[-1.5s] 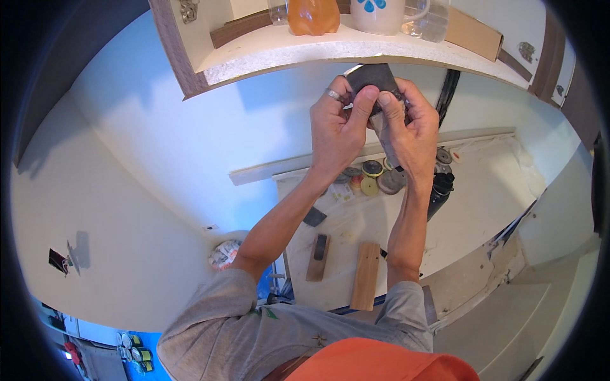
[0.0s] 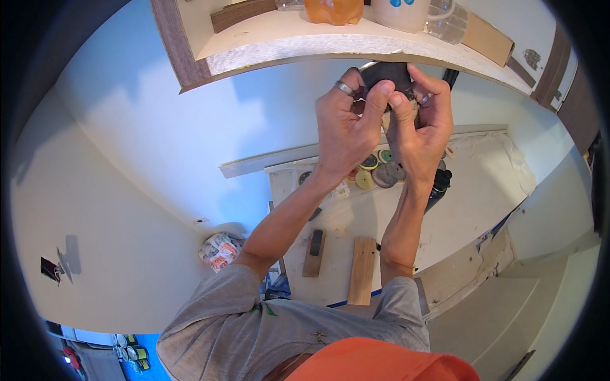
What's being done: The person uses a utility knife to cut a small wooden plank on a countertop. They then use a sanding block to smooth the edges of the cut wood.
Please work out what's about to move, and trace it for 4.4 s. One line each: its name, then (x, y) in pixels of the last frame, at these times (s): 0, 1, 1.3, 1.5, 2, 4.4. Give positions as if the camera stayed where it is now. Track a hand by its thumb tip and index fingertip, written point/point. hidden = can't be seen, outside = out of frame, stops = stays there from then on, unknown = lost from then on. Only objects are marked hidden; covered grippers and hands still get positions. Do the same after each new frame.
dark flat sanding block: (391, 83) (388, 81) (395, 78) (393, 79) (381, 80) outside
right hand: (390, 95)/(406, 72) (388, 94)/(404, 74) (396, 86)/(411, 66) (392, 91)/(407, 71) (384, 92)/(398, 72) outside

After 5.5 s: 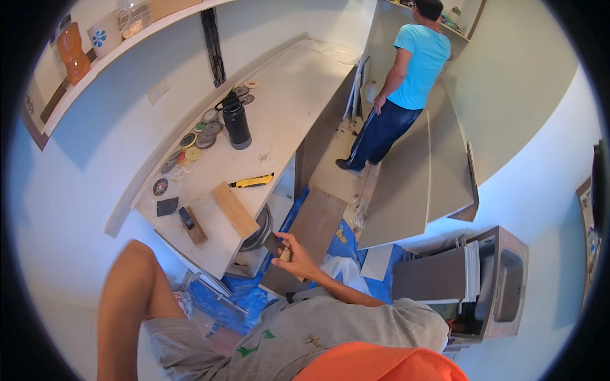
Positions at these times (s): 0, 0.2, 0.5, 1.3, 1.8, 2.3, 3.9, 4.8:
dark flat sanding block: (277, 248) (289, 237) (310, 221) (307, 236) (293, 257) (294, 220) (264, 210) (127, 85)
right hand: (273, 263)/(275, 236) (289, 252)/(287, 226) (309, 234)/(305, 213) (302, 242)/(304, 227) (286, 259)/(287, 249) (291, 228)/(287, 212) (252, 221)/(270, 194) (126, 101)/(128, 69)

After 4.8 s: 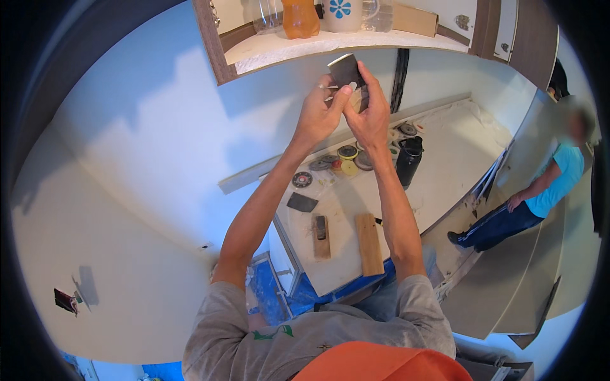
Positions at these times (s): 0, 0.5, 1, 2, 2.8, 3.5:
dark flat sanding block: (350, 79) (349, 73) (344, 73) (352, 73) (344, 71) (337, 74)
left hand: (346, 88)/(343, 80) (346, 74)/(348, 68) (343, 72)/(345, 70) (347, 69)/(352, 71) (342, 68)/(346, 71) (334, 71)/(339, 72)
right hand: (342, 95)/(360, 65) (343, 88)/(360, 59) (339, 91)/(355, 60) (341, 91)/(358, 60) (335, 91)/(354, 58) (332, 94)/(346, 60)

